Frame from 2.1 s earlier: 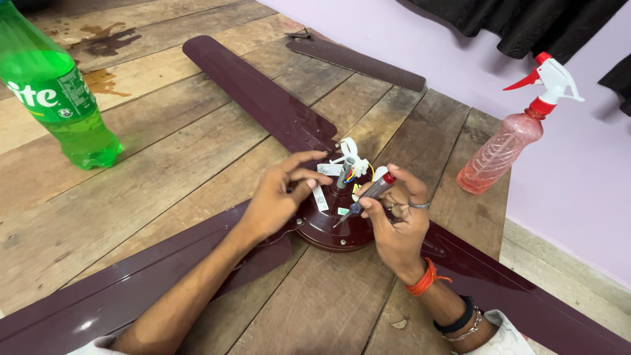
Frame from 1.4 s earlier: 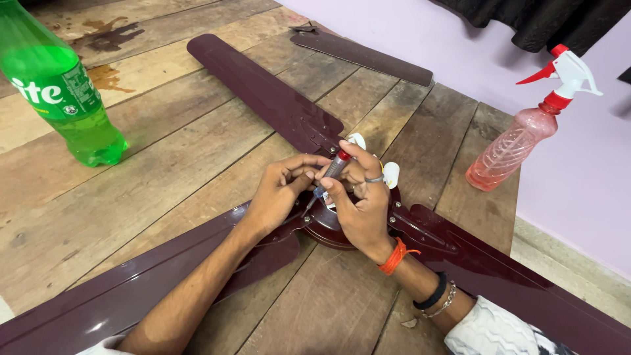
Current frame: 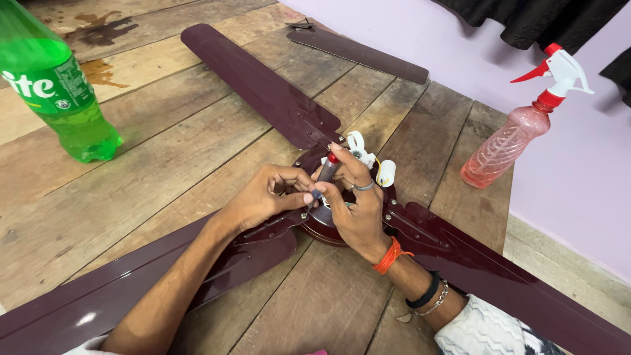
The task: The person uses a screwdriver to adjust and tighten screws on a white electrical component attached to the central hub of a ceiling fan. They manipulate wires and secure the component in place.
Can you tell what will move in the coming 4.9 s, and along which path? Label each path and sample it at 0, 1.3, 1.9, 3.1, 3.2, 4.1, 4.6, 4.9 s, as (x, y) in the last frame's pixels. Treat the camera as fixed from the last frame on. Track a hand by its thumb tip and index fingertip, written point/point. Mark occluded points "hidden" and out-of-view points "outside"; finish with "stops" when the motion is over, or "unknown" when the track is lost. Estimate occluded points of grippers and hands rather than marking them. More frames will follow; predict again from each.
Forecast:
right hand: (318, 184)/(335, 146) (315, 185)/(327, 144) (315, 185)/(326, 142) (308, 188)/(327, 141) (308, 188)/(325, 142) stops

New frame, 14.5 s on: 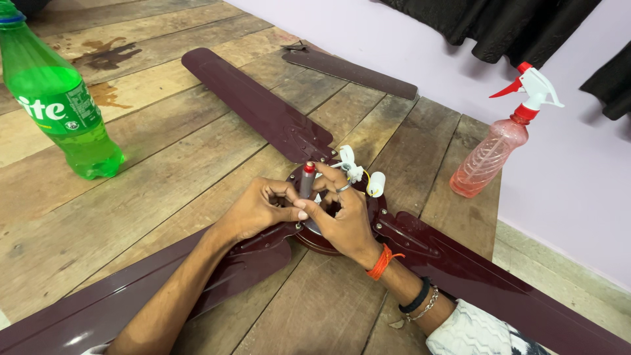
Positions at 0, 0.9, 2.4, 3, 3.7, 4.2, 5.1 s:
right hand: (299, 205)/(314, 163) (302, 203)/(314, 154) (299, 206)/(307, 186) (298, 207)/(305, 203) (299, 211)/(304, 207) (295, 212)/(308, 207) (296, 209)/(316, 206)

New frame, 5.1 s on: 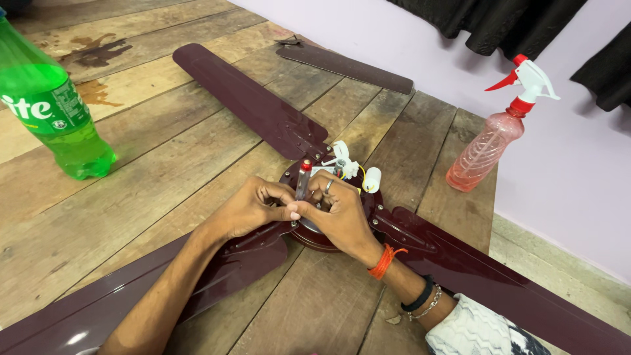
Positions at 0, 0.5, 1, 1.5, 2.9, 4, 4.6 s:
right hand: (290, 204)/(311, 202) (290, 207)/(310, 205) (300, 199)/(293, 190) (297, 203)/(292, 190) (300, 204)/(296, 197) (297, 202)/(291, 194) (296, 202)/(296, 194)

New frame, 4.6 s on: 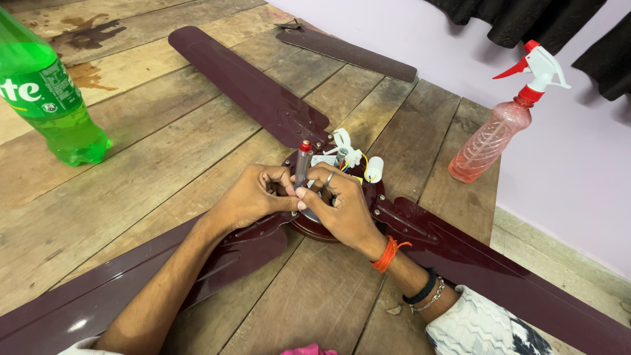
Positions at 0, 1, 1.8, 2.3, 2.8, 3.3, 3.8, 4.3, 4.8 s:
right hand: (300, 192)/(299, 185) (310, 192)/(308, 184) (311, 191)/(317, 197) (312, 197)/(313, 194) (308, 194)/(309, 194) (302, 197)/(297, 173) (305, 191)/(303, 171) (299, 195)/(307, 190) (297, 191)/(295, 186)

